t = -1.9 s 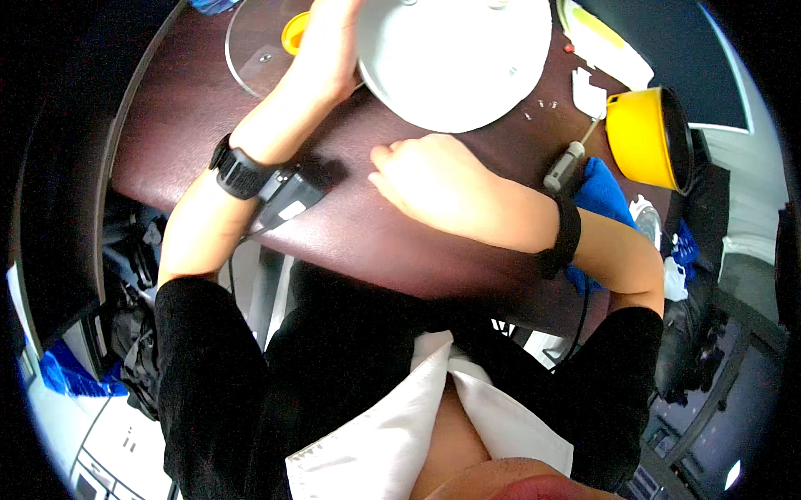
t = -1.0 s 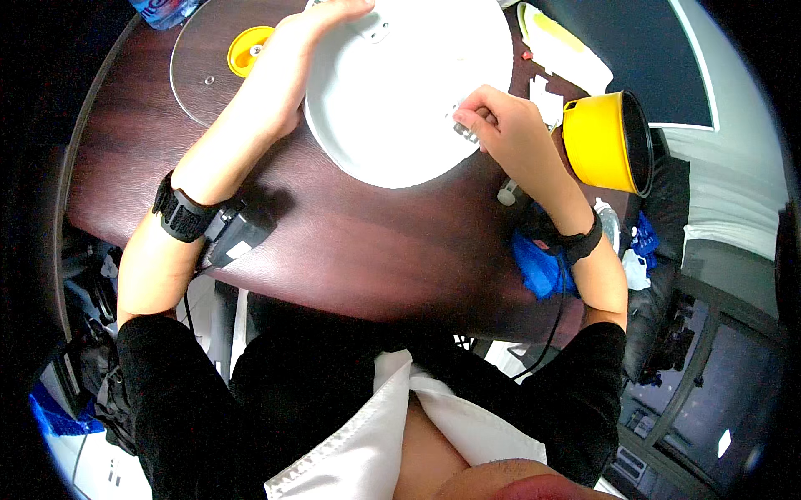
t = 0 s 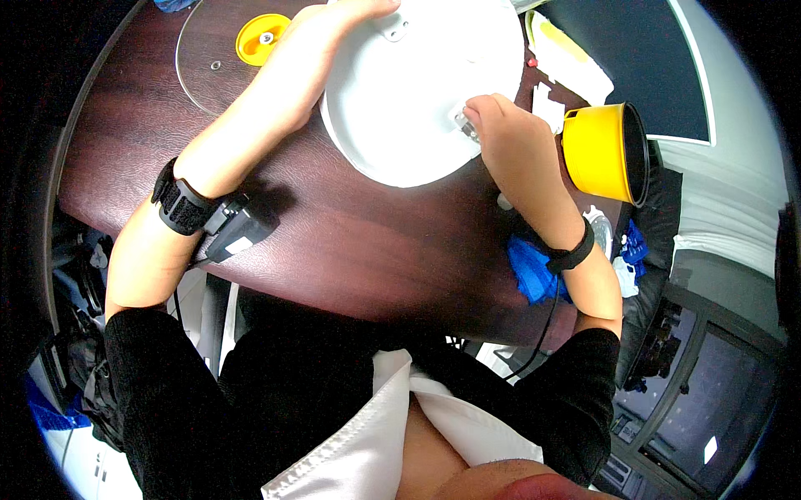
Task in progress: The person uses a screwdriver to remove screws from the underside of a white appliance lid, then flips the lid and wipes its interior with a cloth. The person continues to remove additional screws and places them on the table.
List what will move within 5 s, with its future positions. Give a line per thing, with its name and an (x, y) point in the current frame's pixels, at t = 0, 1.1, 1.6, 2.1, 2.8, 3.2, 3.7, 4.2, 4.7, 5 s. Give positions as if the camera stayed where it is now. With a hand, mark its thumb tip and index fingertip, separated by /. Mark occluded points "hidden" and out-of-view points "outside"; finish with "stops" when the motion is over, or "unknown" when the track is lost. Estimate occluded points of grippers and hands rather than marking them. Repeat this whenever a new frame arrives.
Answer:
left hand: outside/(411, 6) outside/(410, 9) outside/(417, 5) (346, 6)/(359, 11) (342, 6)/(358, 11) (351, 6)/(361, 13) (346, 7)/(360, 12) stops
right hand: (472, 115)/(479, 112) (478, 115)/(482, 110) (476, 109)/(476, 118) (482, 110)/(488, 110) (474, 104)/(481, 112) (474, 113)/(483, 111) (485, 106)/(490, 111) (473, 108)/(480, 107) (472, 108)/(481, 113) (482, 110)/(484, 118)

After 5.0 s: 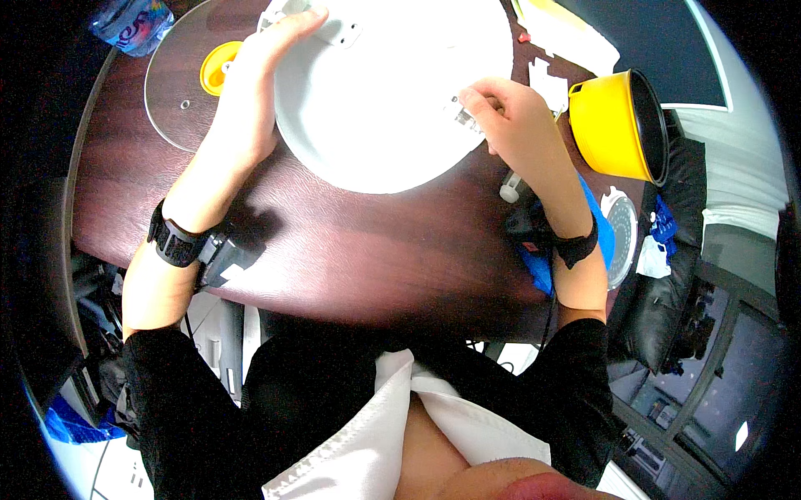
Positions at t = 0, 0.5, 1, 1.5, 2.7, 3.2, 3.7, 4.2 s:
white round appliance lid: (392, 84) (388, 84) (347, 47) (342, 47) (353, 46) stops
left hand: (285, 22)/(311, 20) (276, 27)/(302, 20) outside outside outside outside stops
right hand: (467, 96)/(472, 104) (455, 96)/(466, 97) (520, 92)/(525, 91) (493, 93)/(506, 100) (505, 117)/(518, 120) (508, 101)/(518, 102) (501, 103)/(507, 102) (498, 105)/(500, 96)

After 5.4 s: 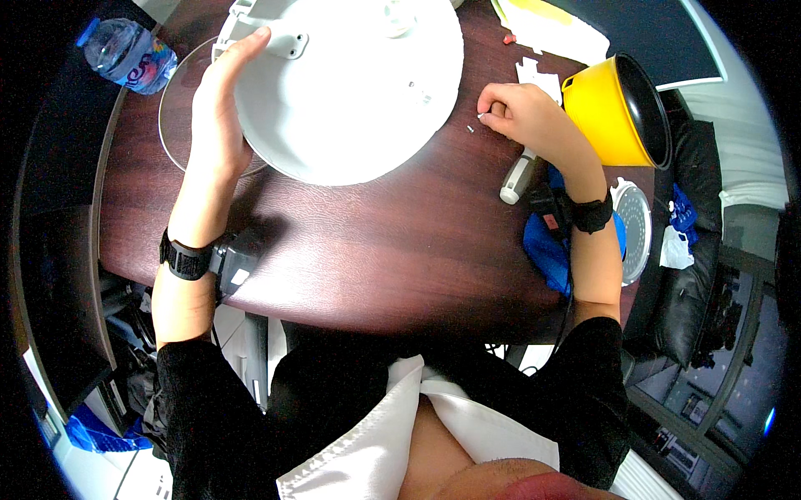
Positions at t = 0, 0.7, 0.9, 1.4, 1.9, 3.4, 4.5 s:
small silver screw: (479, 116) (442, 112) (424, 105) hidden hidden hidden hidden
left hand: (250, 38)/(275, 33) (263, 35)/(295, 38) (263, 37)/(295, 38) (269, 34)/(301, 39) (261, 37)/(284, 35) (267, 41)/(289, 37) (271, 39)/(289, 37)
right hand: (489, 113)/(490, 108) (451, 117)/(455, 111) (432, 110)/(435, 103) (416, 104)/(431, 94) (419, 101)/(429, 94) (423, 109)/(425, 102) (429, 106)/(430, 96)

